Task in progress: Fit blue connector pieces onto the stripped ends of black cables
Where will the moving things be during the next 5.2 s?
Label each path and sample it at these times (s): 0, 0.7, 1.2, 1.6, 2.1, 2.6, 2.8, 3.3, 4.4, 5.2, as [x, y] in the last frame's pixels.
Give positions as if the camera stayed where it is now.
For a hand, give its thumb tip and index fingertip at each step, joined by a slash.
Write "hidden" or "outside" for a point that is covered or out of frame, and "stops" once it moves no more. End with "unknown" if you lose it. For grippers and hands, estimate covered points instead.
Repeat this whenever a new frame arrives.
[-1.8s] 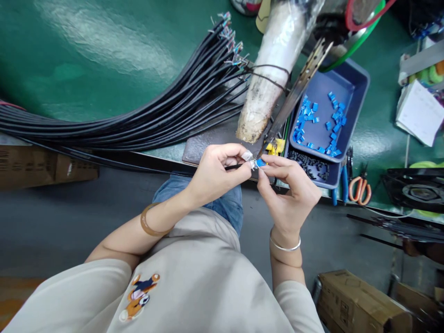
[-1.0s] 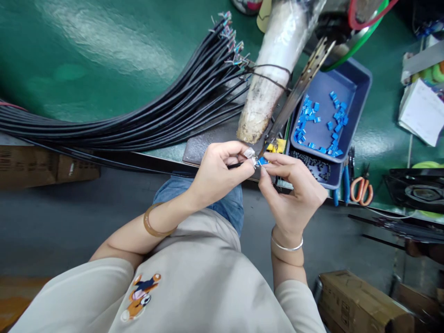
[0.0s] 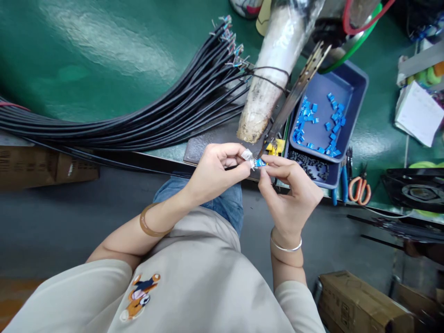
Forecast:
black cable with stripped end: [137, 169] [136, 169] [139, 169] [140, 167] [141, 166] [143, 167] [143, 167] [131, 174] [124, 180] [132, 175]
small blue connector: [260, 163] [260, 162] [261, 161] [262, 160] [262, 159] [263, 159] [259, 162] [275, 186] [264, 175] [261, 167]
left hand: [252, 166]/[250, 169] [254, 174]/[249, 177] [254, 163]/[252, 166] [252, 161]/[251, 165] [253, 161]/[250, 167] [252, 162]/[251, 165] [252, 164]/[248, 168] [259, 192]/[256, 189] [250, 184]/[245, 190] [252, 170]/[249, 178]
right hand: [262, 174]/[262, 175] [260, 172]/[259, 175] [262, 172]/[263, 170] [262, 170]/[262, 171] [262, 171]/[263, 172] [261, 171]/[262, 172] [260, 173]/[260, 178] [279, 181]/[283, 181] [255, 185]/[254, 191] [261, 178]/[260, 181]

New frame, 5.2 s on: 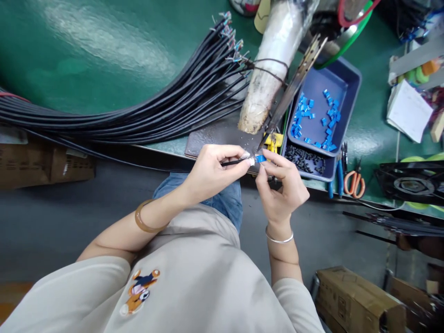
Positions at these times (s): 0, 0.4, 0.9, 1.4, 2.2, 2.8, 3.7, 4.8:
black cable with stripped end: [135, 166] [142, 162] [141, 162] [143, 160] [138, 162] [140, 160] [140, 162] [143, 160]
left hand: [252, 162]/[249, 169] [256, 159]/[255, 165] [251, 156]/[247, 163] [252, 155]/[250, 161] [251, 158]/[247, 156] [253, 157]/[248, 154] [247, 160]/[246, 158] [252, 165]/[248, 158]

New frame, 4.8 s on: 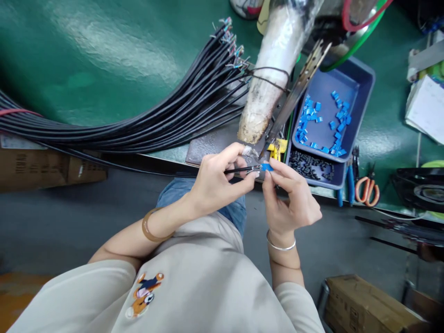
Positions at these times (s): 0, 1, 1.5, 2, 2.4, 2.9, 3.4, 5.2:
black cable with stripped end: [142, 171] [122, 181] [132, 177] [141, 172] [142, 172] [139, 172] [144, 171] [138, 172]
small blue connector: [266, 167] [259, 177] [261, 164] [264, 159] [262, 162] [262, 159] [258, 160] [245, 208]
left hand: [253, 174]/[249, 166] [249, 188]/[249, 186] [252, 168]/[249, 176] [254, 162]/[249, 169] [254, 166]/[248, 174] [253, 164]/[251, 168] [250, 164]/[246, 170] [232, 206]/[235, 202]
right hand: [265, 175]/[267, 177] [335, 206]/[351, 197] [260, 177]/[262, 178] [263, 171]/[263, 170] [264, 173]/[265, 175] [261, 171]/[262, 172] [258, 173]/[259, 177] unknown

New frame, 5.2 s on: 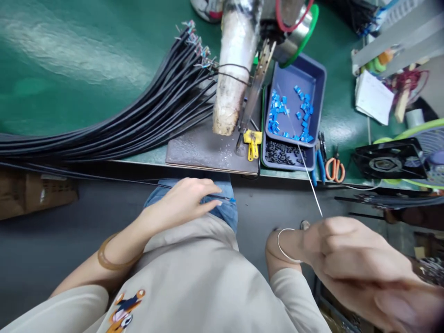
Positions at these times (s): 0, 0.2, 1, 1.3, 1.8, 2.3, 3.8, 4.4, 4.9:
thin silver solder wire: hidden [303, 116] [290, 117] [302, 148] [244, 159] [240, 158] [288, 116] hidden hidden
black cable with stripped end: hidden hidden [118, 157] [104, 179] [90, 186] [103, 185] [91, 183] [106, 177] [105, 177]
left hand: [219, 200]/[222, 197] [203, 171]/[204, 167] [196, 147]/[204, 146] [225, 200]/[232, 197] [232, 177]/[226, 177] [232, 175]/[230, 180] [225, 168]/[215, 167] [235, 176]/[229, 179] [235, 176]/[226, 177]

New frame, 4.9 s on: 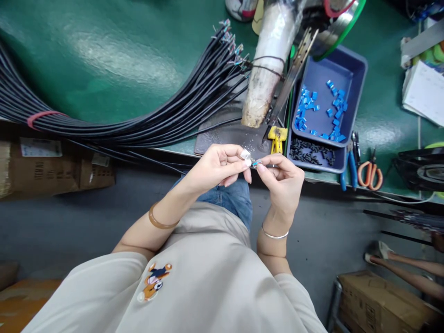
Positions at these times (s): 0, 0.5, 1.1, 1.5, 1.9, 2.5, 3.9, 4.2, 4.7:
left hand: [260, 167]/[249, 169] [261, 164]/[246, 167] [256, 166]/[249, 166] [255, 168]/[258, 172] [256, 170]/[253, 177] [255, 170]/[254, 175] [259, 162]/[249, 168] [260, 168]/[252, 170] [258, 167]/[255, 169]
right hand: [257, 165]/[258, 165] [255, 164]/[256, 169] [260, 167]/[260, 168] [262, 168]/[262, 169] [263, 169]/[261, 170] [264, 169]/[262, 170] [267, 174]/[258, 162] [269, 172]/[267, 160] [266, 167]/[266, 162]

